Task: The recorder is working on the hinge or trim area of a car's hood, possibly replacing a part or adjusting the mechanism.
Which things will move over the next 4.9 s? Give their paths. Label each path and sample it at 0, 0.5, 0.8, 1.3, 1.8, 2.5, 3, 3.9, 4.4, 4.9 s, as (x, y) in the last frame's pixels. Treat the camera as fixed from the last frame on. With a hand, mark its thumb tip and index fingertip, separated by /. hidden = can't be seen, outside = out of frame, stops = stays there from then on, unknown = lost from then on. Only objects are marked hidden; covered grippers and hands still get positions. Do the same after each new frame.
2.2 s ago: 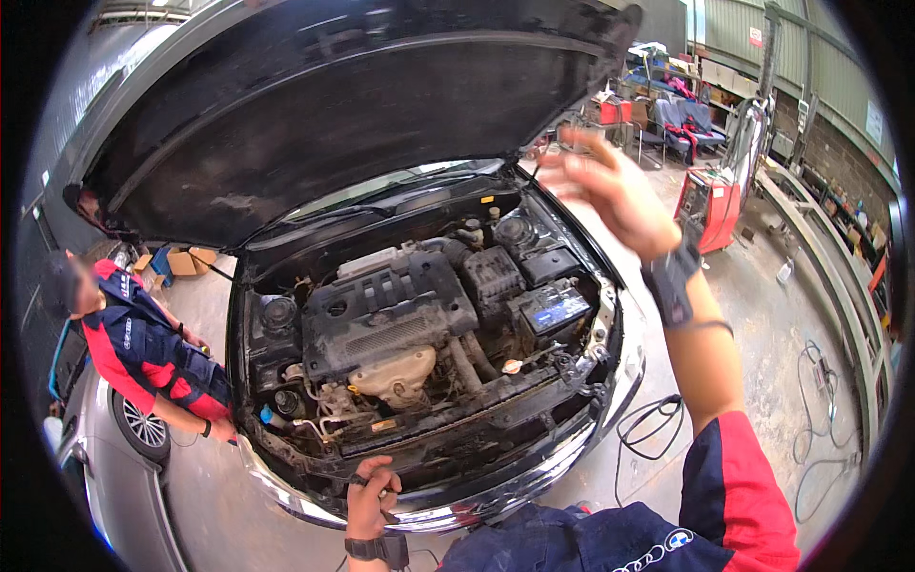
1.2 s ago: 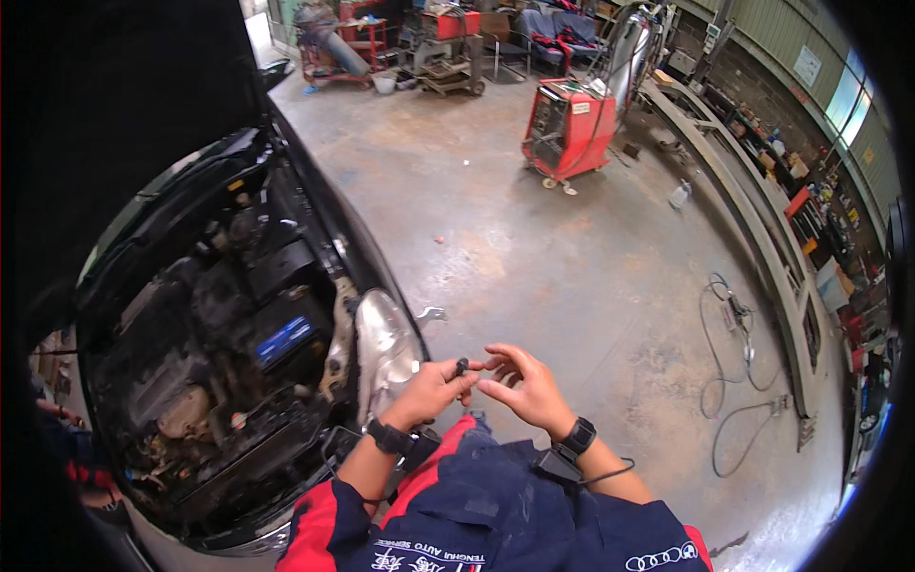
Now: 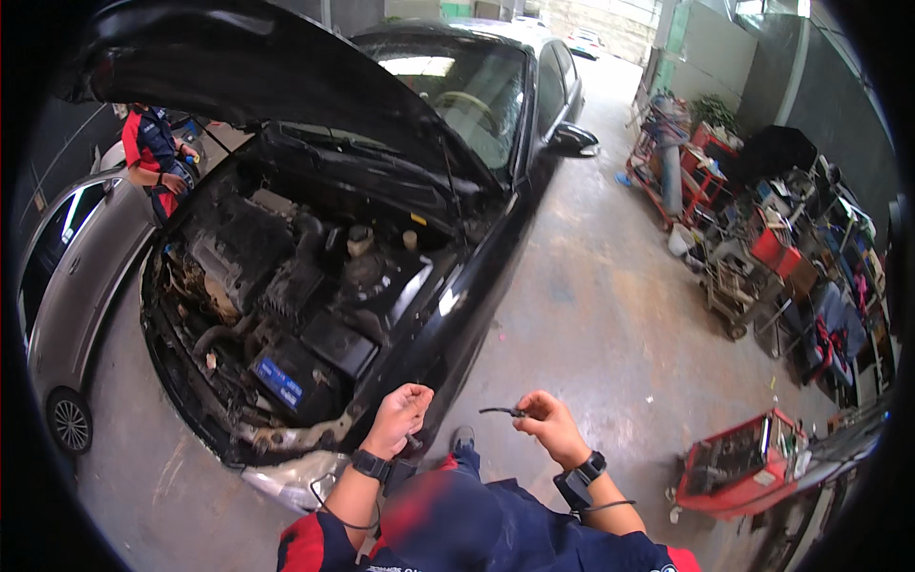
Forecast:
black washer nozzle with short hose: (509, 412) (585, 220) (557, 130) (522, 87) (513, 89) (482, 83) (472, 81) stops
washer nozzle with short hose and white fitting: (410, 440) (408, 290) hidden hidden hidden (412, 248) (420, 252) hidden hidden hidden
left hand: (427, 393)/(430, 395) (411, 253)/(412, 254) (387, 257)/(387, 250) (402, 268)/(388, 258) (400, 261)/(399, 254) (371, 240)/(372, 232) (377, 268)/(391, 232) (404, 213)/(405, 214) (408, 220)/(383, 214) (405, 221)/(384, 219)
right hand: (515, 422)/(521, 408) (588, 230)/(593, 219) (561, 136)/(562, 129) (527, 93)/(525, 85) (518, 84)/(514, 86) (488, 85)/(484, 77) (482, 82)/(472, 75) stops

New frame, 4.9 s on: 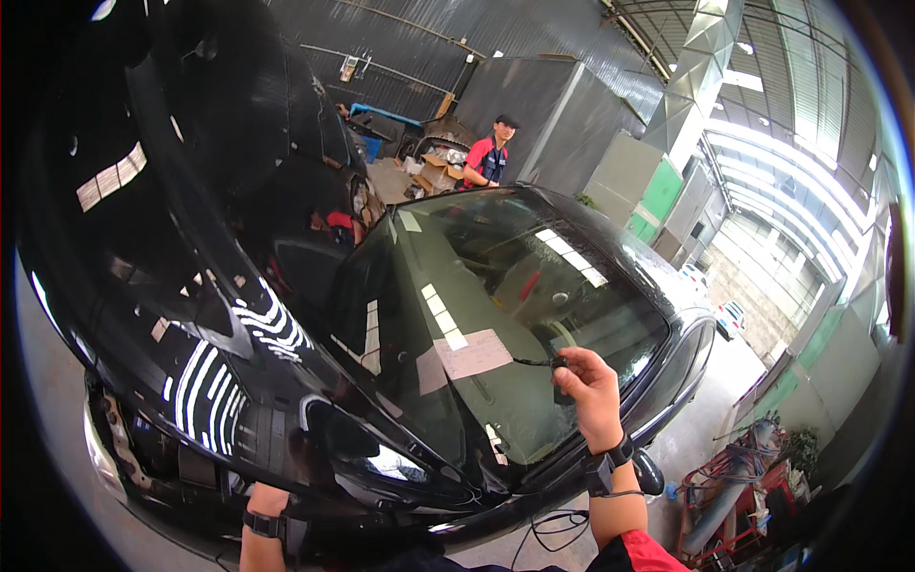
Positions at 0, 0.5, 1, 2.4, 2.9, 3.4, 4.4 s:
black car hood: (207, 243) (207, 243) (207, 243) (199, 236) (199, 241) (211, 250) (293, 273)
black washer nozzle with short hose: (550, 363) (545, 384) (542, 395) (537, 398) (533, 399) (542, 390) (551, 389)
left hand: (308, 456)/(299, 428) (310, 467)/(303, 443) (306, 472)/(301, 451) (300, 477)/(303, 483) (300, 477)/(301, 479) (299, 476)/(300, 478) (262, 438)/(269, 439)
right hand: (557, 374)/(561, 354) (548, 391)/(553, 374) (545, 401)/(550, 384) (533, 405)/(542, 388) (532, 406)/(540, 390) (539, 402)/(547, 384) (558, 396)/(555, 373)

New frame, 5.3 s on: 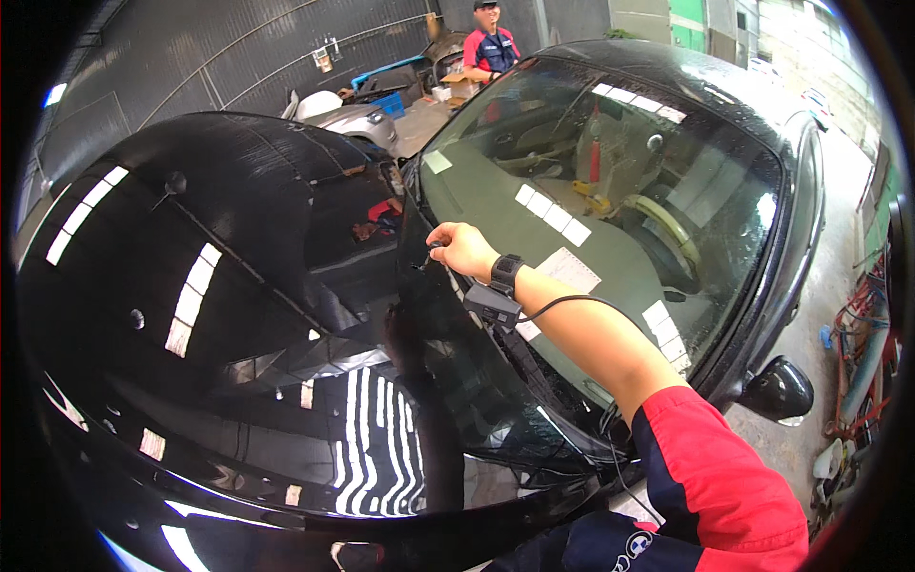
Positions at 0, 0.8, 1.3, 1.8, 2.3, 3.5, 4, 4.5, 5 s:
black car hood: (257, 322) (266, 323) (242, 332) (243, 343) (253, 335) (264, 330) (280, 317) (280, 318) (274, 324)
black washer nozzle with short hose: (432, 249) (436, 249) (420, 260) stops
left hand: (440, 387)/(442, 381) (438, 282)/(438, 278) (434, 270)/(433, 266) (410, 275)/(418, 268) (418, 272)/(422, 267) (419, 272)/(428, 266) (429, 269)/(432, 270) (415, 272)/(425, 277) (420, 276)/(422, 270)
right hand: (433, 255)/(431, 243) (432, 250)/(429, 244) (429, 262)/(427, 253) (421, 263)/(421, 255) stops

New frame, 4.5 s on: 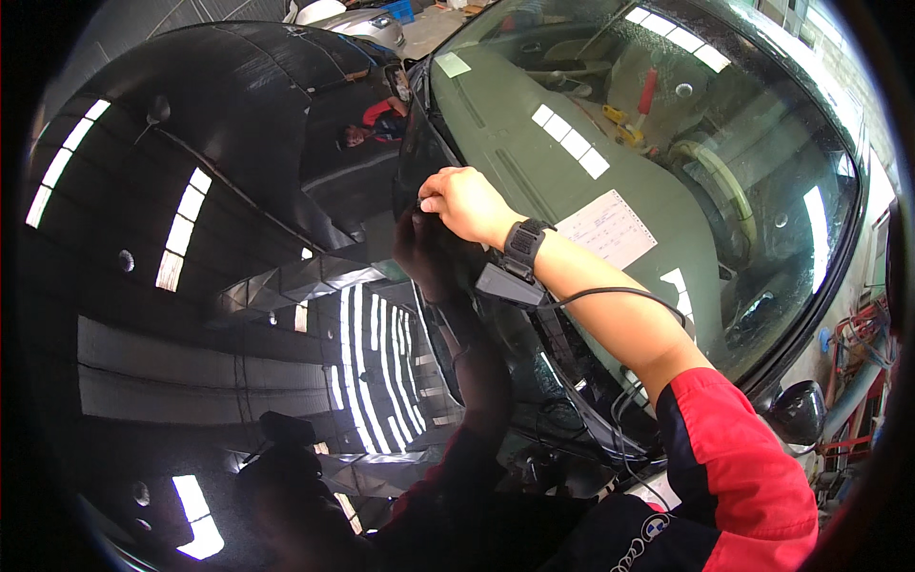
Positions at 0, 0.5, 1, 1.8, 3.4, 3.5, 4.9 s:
black car hood: (236, 286) (235, 287) (229, 291) (237, 292) (236, 275) (236, 279) (223, 305)
left hand: (419, 212)/(432, 218) (424, 214)/(427, 205) (422, 212)/(426, 206) (421, 212)/(429, 209) (430, 215)/(434, 212) (429, 215)/(433, 212) (401, 414)/(403, 402)
right hand: (426, 205)/(428, 196) (431, 204)/(431, 197) (424, 208)/(426, 199) (434, 201)/(434, 193) (435, 210)/(437, 201) (434, 211)/(435, 201) outside

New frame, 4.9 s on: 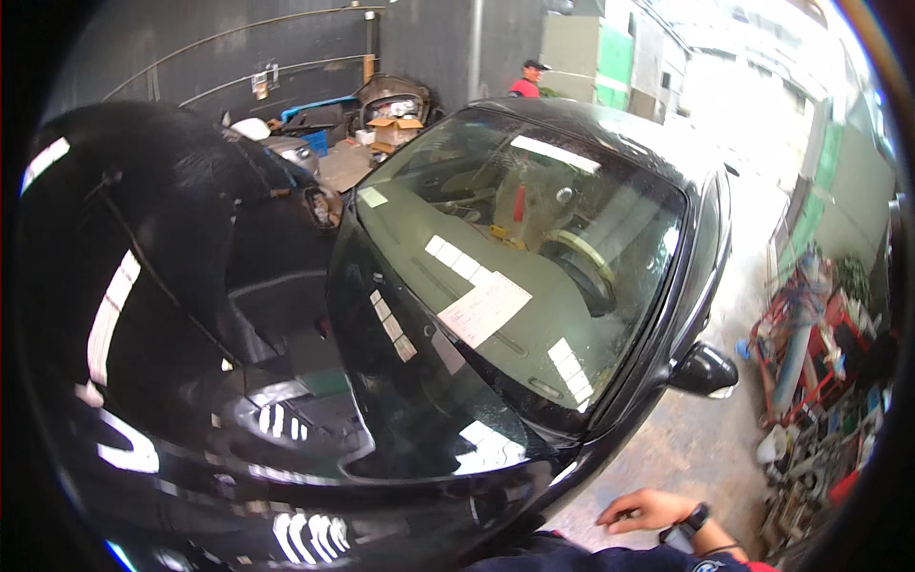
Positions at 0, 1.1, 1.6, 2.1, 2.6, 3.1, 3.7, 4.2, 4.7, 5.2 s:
black car hood: (214, 336) (483, 203) stops
black rubber washer supply hose: hidden hidden (324, 294) (351, 285) (347, 284) stops
left hand: (360, 443)/(359, 437) (285, 437)/(285, 433) (310, 377)/(315, 378) (365, 299)/(371, 303) (364, 292)/(368, 297) (360, 292)/(364, 298) stops
right hand: (612, 531)/(602, 524) (337, 551)/(329, 529) (348, 364)/(356, 362) (381, 298)/(382, 298) (377, 290)/(378, 288) (374, 293)/(375, 290) (374, 293)/(374, 290) (374, 287)/(375, 288) (370, 288)/(371, 289) (369, 287)/(367, 290)

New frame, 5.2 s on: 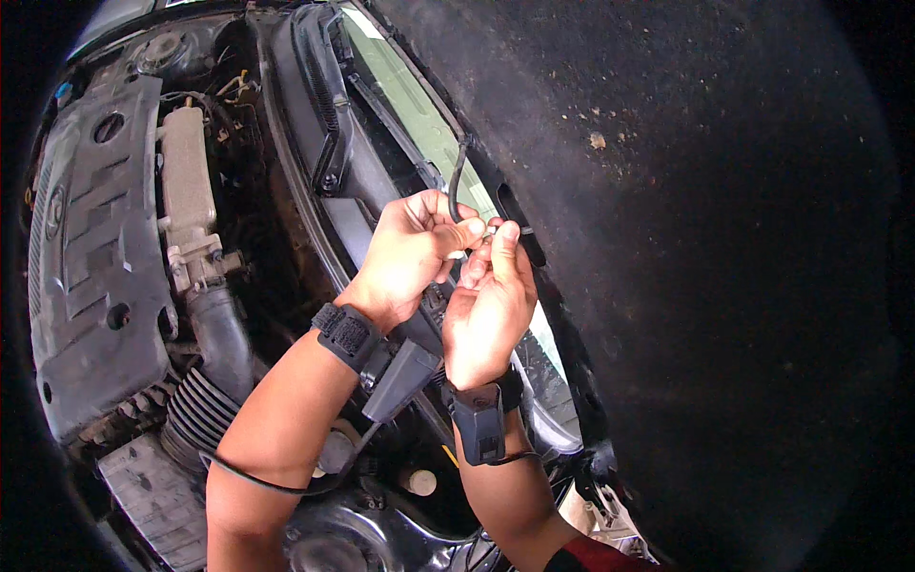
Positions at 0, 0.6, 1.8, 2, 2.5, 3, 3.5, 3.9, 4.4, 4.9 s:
left hand: (482, 221)/(471, 223) (485, 221)/(478, 218) (475, 232)/(469, 243) (478, 233)/(472, 241) (471, 237)/(469, 231) (462, 255)/(461, 236) (474, 245)/(458, 241) (458, 258)/(465, 239) (467, 258)/(470, 240) (485, 238)/(479, 244)

